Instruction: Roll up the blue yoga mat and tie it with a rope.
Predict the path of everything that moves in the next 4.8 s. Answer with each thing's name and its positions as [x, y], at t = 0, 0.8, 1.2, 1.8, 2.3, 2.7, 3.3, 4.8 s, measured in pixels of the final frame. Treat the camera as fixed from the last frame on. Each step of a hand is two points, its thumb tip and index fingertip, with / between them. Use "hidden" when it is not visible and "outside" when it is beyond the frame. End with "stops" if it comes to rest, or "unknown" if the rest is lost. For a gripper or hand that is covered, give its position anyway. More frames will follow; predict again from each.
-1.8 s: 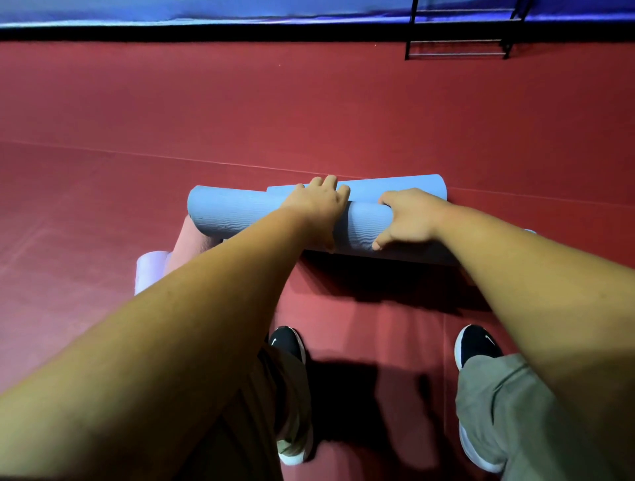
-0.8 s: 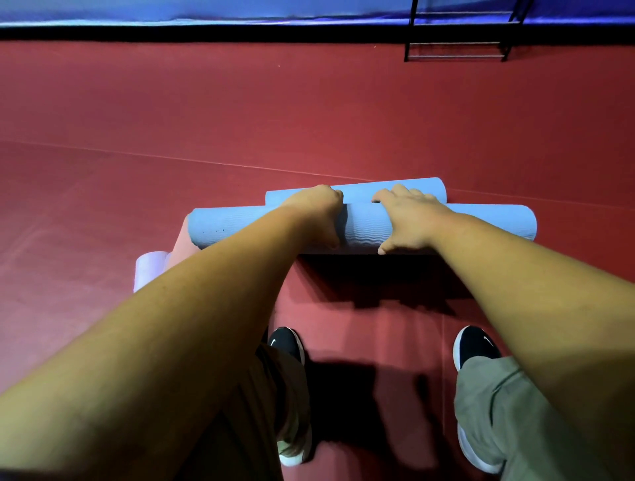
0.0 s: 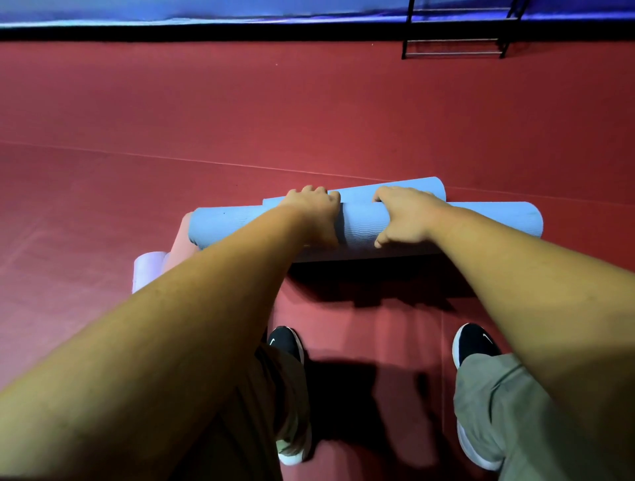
left hand: [333, 247]/[327, 205] [330, 256]/[328, 207] [330, 249]/[325, 213] [330, 247]/[327, 207] [327, 247]/[326, 210] [322, 258]/[318, 204] [333, 261]/[324, 203] [324, 264]/[322, 204]
right hand: [374, 248]/[375, 203] [368, 253]/[374, 208] [370, 256]/[373, 204] [373, 259]/[376, 209] [367, 264]/[365, 203] [358, 256]/[366, 208] [364, 259]/[367, 205] [370, 259]/[374, 214]

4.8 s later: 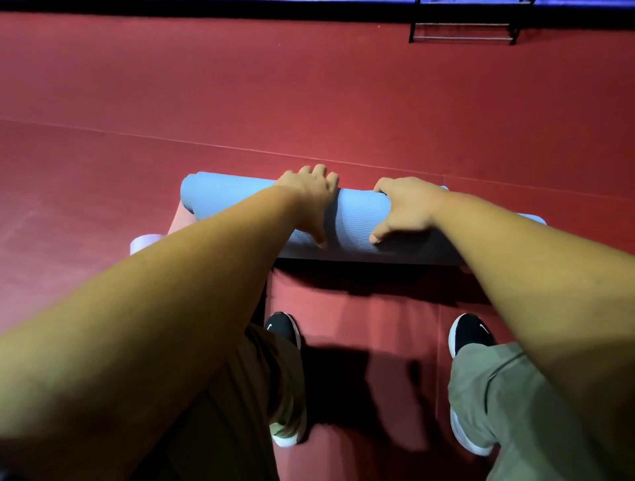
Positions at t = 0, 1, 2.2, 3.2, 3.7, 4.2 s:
left hand: [324, 250]/[324, 189] [334, 238]/[327, 198] [335, 249]/[337, 185] [336, 242]/[330, 197] [334, 240]/[327, 194] [333, 239]/[321, 203]
right hand: [371, 245]/[377, 200] [372, 252]/[374, 191] [372, 244]/[377, 201] [367, 244]/[368, 195] [367, 248]/[367, 203] [361, 254]/[359, 187]

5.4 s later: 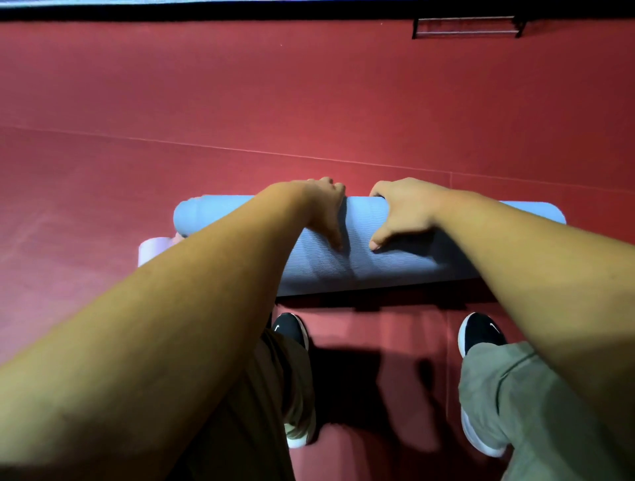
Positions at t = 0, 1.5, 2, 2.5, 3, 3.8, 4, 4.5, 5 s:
left hand: [340, 253]/[334, 198] [343, 250]/[339, 207] [343, 253]/[344, 201] [346, 259]/[350, 195] [345, 249]/[341, 209] [344, 250]/[340, 204] [342, 244]/[337, 207] [353, 251]/[348, 198] [348, 236]/[339, 205]

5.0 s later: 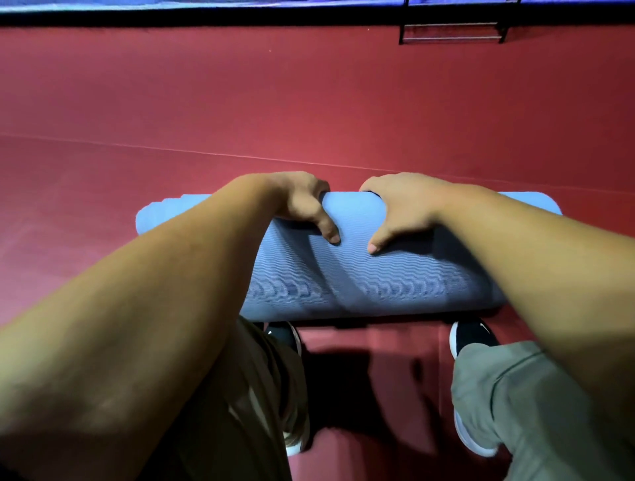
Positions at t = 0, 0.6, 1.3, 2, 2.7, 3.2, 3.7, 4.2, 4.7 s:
blue yoga mat: [352, 248] [351, 259] [361, 270] [354, 259] [357, 259] [354, 256] [358, 257] [350, 251] [358, 256]
left hand: [336, 242]/[328, 210] [332, 258]/[329, 228] [351, 279]/[351, 220] [336, 256]/[337, 232] [351, 266]/[345, 213] [342, 254]/[337, 221] [345, 264]/[343, 202] [334, 247]/[332, 214] [346, 269]/[344, 203]
right hand: [367, 253]/[362, 201] [363, 267]/[358, 219] [373, 269]/[376, 249] [363, 280]/[357, 210] [360, 254]/[370, 218] [360, 268]/[363, 217] [371, 253]/[371, 224] [362, 268]/[359, 207] [371, 255]/[371, 223]

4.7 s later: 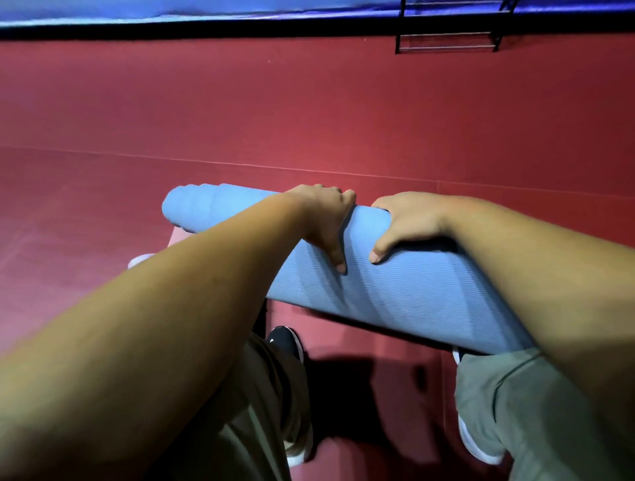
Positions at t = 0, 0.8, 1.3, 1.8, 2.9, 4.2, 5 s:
blue yoga mat: [359, 263] [365, 257] [363, 261] [356, 260] [355, 261] [346, 255] [339, 256]
left hand: [348, 276]/[345, 211] [352, 256]/[347, 223] [349, 271]/[348, 220] [338, 254]/[334, 231] [340, 275]/[344, 231] [329, 276]/[339, 217] [319, 256]/[322, 242]
right hand: [372, 262]/[371, 230] [376, 269]/[373, 218] [376, 259]/[379, 241] [367, 281]/[355, 210] [363, 262]/[361, 237] [357, 260]/[360, 241] [353, 296]/[343, 211]

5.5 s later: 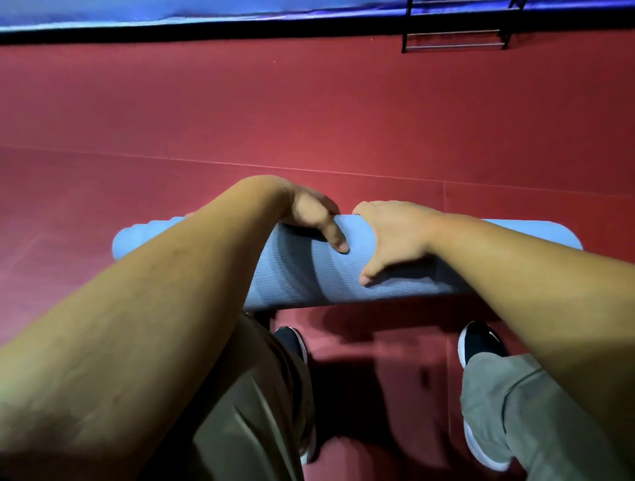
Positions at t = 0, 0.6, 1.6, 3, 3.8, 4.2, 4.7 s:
blue yoga mat: [347, 260] [363, 254] [464, 99] [427, 128] [413, 193] [411, 192] [393, 172]
left hand: [343, 258]/[338, 240] [350, 280]/[352, 221] [431, 152]/[429, 139] outside [405, 61]/[391, 99] [403, 116]/[394, 111] [396, 139]/[374, 124]
right hand: [361, 287]/[365, 232] [376, 267]/[377, 240] [524, 38]/[485, 81] outside [483, 58]/[448, 107] [442, 68]/[426, 112] [423, 137]/[425, 143]

